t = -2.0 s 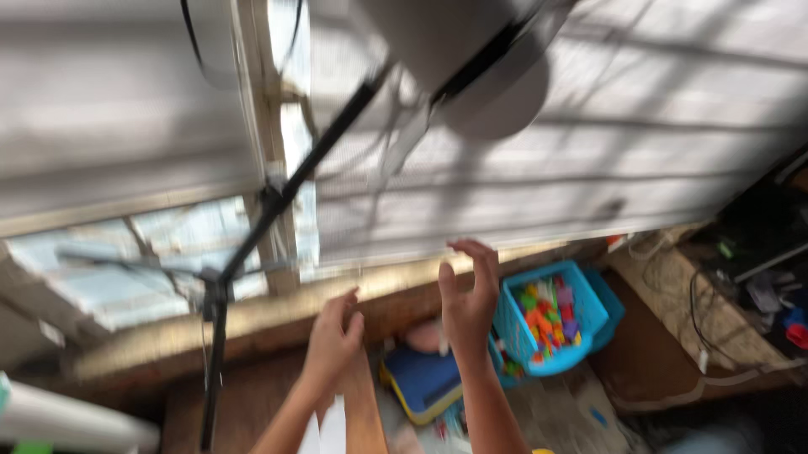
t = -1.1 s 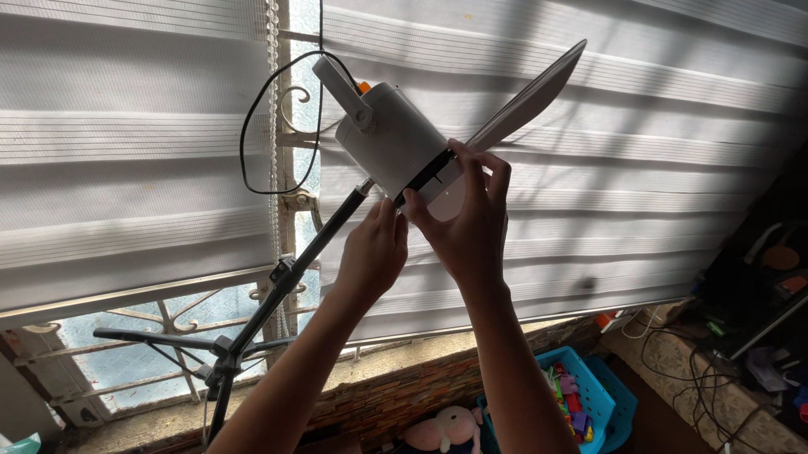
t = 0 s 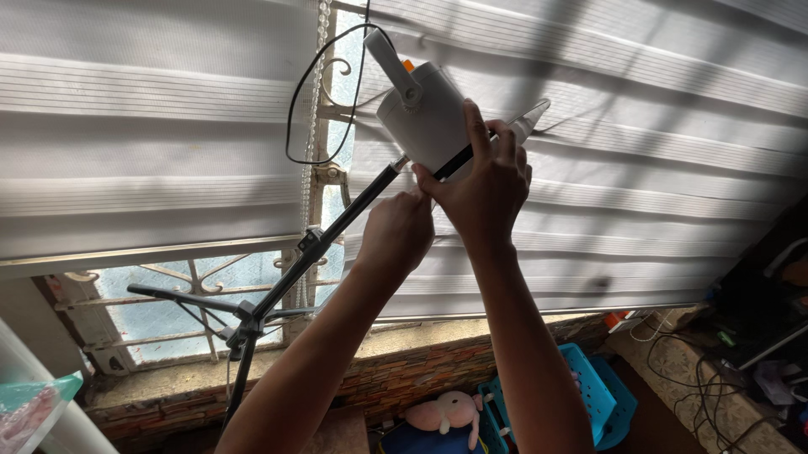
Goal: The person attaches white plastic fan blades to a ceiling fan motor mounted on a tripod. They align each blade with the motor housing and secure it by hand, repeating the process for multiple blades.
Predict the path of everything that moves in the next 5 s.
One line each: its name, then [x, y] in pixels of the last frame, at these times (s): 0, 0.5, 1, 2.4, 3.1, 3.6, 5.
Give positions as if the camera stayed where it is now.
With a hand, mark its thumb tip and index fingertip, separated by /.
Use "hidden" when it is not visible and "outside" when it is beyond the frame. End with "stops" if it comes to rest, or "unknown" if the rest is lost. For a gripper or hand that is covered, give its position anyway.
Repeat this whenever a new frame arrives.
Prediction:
white fan motor with dome light: [433, 124] [431, 120] [431, 120] hidden [476, 176] [476, 176] [439, 123]
white plastic fan blade: [417, 189] [418, 193] [415, 190] outside outside outside hidden
white plastic fan blade: hidden hidden hidden hidden [428, 213] hidden [430, 194]
left hand: [425, 202]/[419, 212] [419, 200]/[414, 208] [417, 204]/[414, 217] outside [377, 318]/[399, 299] [443, 215]/[449, 159] [430, 196]/[430, 191]
right hand: [418, 166]/[472, 101] [416, 167]/[471, 99] [414, 169]/[470, 106] [380, 386]/[377, 379] [436, 297]/[439, 286] [426, 202]/[443, 179] [426, 164]/[482, 103]

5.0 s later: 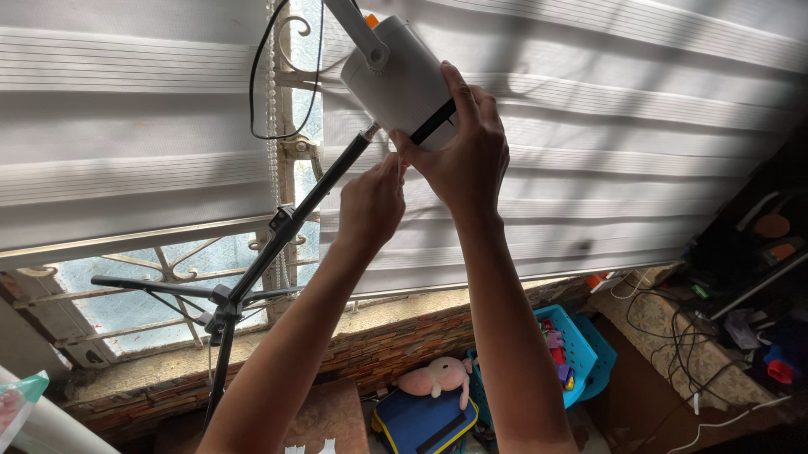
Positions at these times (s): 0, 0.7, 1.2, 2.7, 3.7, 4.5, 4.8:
white fan motor with dome light: [404, 88] [399, 86] [393, 92] [408, 75] hidden [416, 106] [407, 81]
white plastic fan blade: [401, 166] [394, 167] [389, 164] [364, 326] outside outside outside
left hand: [401, 169]/[401, 163] [394, 175]/[397, 176] [391, 177]/[392, 169] [370, 325]/[365, 320] [307, 435]/[302, 428] [405, 207]/[394, 157] [410, 202]/[400, 139]
right hand: [393, 133]/[449, 64] [390, 137]/[444, 70] [389, 141]/[441, 72] [403, 129]/[458, 65] [471, 234]/[492, 219] [446, 130]/[497, 76] [404, 149]/[470, 60]

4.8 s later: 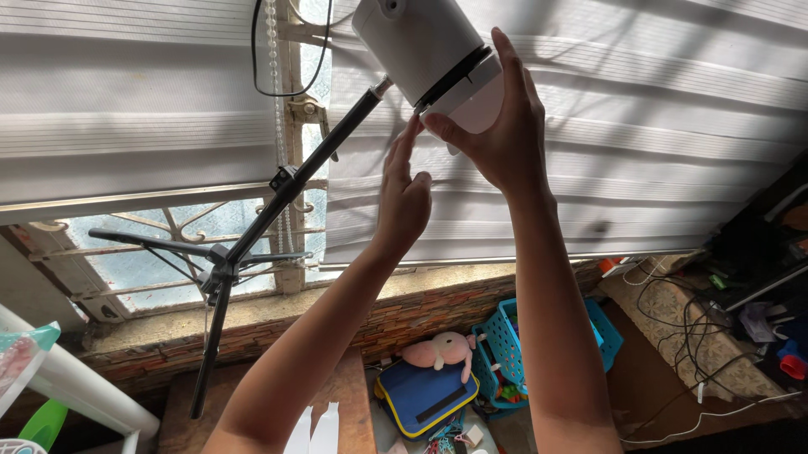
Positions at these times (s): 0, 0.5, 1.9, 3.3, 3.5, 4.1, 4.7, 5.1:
white fan motor with dome light: [429, 50] [423, 54] [411, 37] [429, 61] [439, 71] stops
white plastic fan blade: [452, 148] [435, 137] [313, 216] [331, 403] [324, 375] [309, 427] [296, 400] [284, 413]
left hand: [424, 180]/[417, 113] [459, 145]/[450, 136] [407, 131]/[400, 136] [386, 295]/[389, 294] [347, 308]/[355, 308] [310, 393]/[302, 395] [299, 432]/[276, 420] [279, 438]/[265, 419]
right hand: [422, 124]/[497, 30] [426, 124]/[488, 41] [391, 79]/[463, 24] [415, 85]/[485, 26] [443, 164]/[482, 130] outside/[321, 453] [308, 443]/[306, 438] [341, 429]/[337, 426]

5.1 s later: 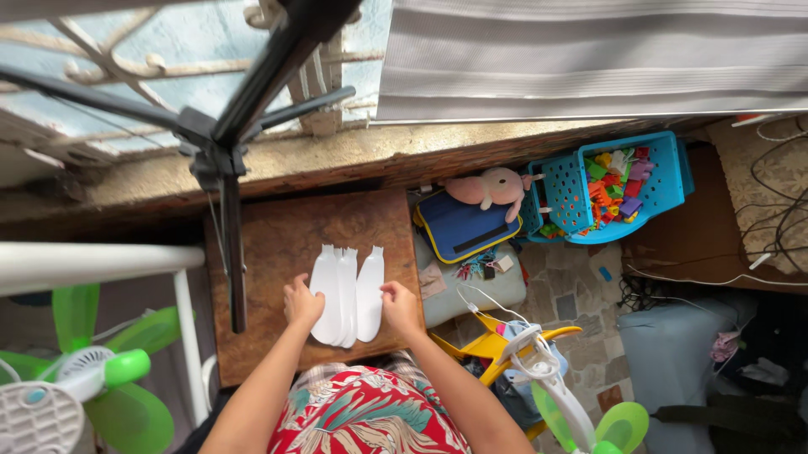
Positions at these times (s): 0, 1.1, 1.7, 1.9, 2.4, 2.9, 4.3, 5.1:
white plastic fan blade: [326, 296] [341, 383] [341, 383] [341, 383] [341, 383] [341, 383] [341, 383] hidden
white plastic fan blade: [369, 295] [393, 262] [485, 144] [542, 47] [326, 112] [308, 117] hidden [320, 171]
left hand: [320, 291]/[302, 270] [377, 267]/[389, 248] [579, 271]/[594, 185] [681, 128]/[677, 67] unknown
right hand: [386, 291]/[381, 287] [416, 262]/[416, 266] [529, 223]/[513, 198] [522, 182]/[511, 135] unknown

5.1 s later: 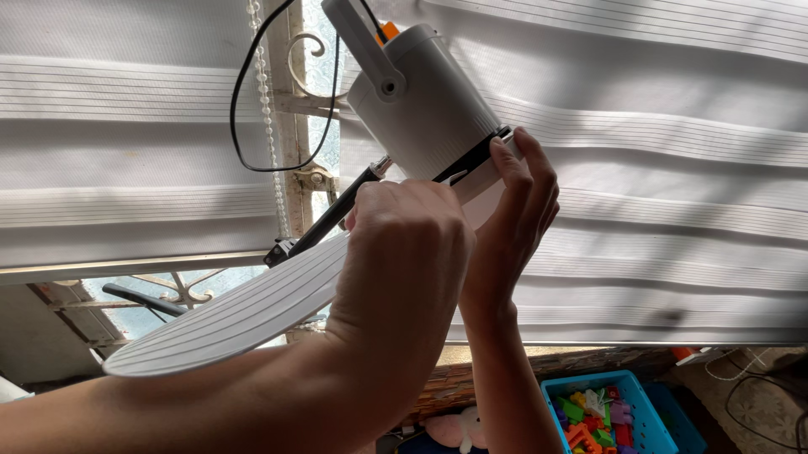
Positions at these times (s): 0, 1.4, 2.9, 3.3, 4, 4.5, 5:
white plastic fan blade: [252, 309] [204, 293] [253, 345] [220, 256] [210, 275] [225, 310] [221, 327]
left hand: [388, 227]/[383, 228] [381, 232]/[365, 239] [384, 220]/[377, 232] [361, 225]/[342, 237] [368, 241]/[355, 216] [389, 232]/[367, 244] [379, 248]/[357, 257]
right hand: [439, 179]/[495, 145] [425, 181]/[498, 144] [426, 181]/[491, 142] [413, 183]/[492, 148] [416, 181]/[492, 148] [432, 175]/[488, 145] [416, 184]/[490, 148]

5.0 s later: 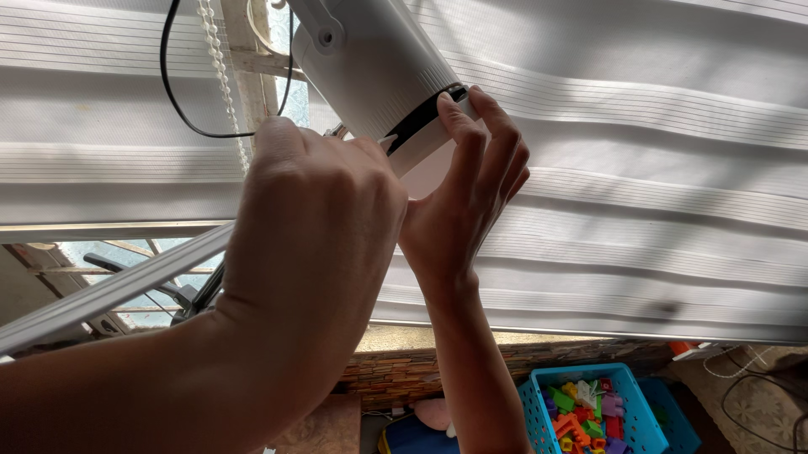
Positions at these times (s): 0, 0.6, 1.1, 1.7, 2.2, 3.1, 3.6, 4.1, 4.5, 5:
white fan motor with dome light: [379, 78] [380, 78] [376, 78] [378, 76] [376, 73] [389, 82] [395, 94] [395, 94] [395, 94] [389, 107]
white plastic fan blade: [126, 285] [122, 263] [143, 312] [122, 261] [143, 266] [162, 199] [22, 358] outside outside outside
left hand: [322, 211]/[287, 218] [329, 198]/[292, 195] [321, 180]/[300, 170] [311, 205]/[298, 181] [306, 221]/[297, 212] [313, 213]/[299, 186] [316, 221]/[267, 257] [335, 176]/[310, 196] [310, 215]/[226, 146] [374, 185]/[305, 145]
right hand: [372, 146]/[447, 104] [380, 140]/[447, 104] [367, 149]/[443, 104] [381, 133]/[446, 97] [389, 129]/[442, 93] [385, 139]/[448, 103] [452, 188]/[509, 123] [425, 159]/[467, 113] [347, 73]/[353, 21] [377, 126]/[370, 91]

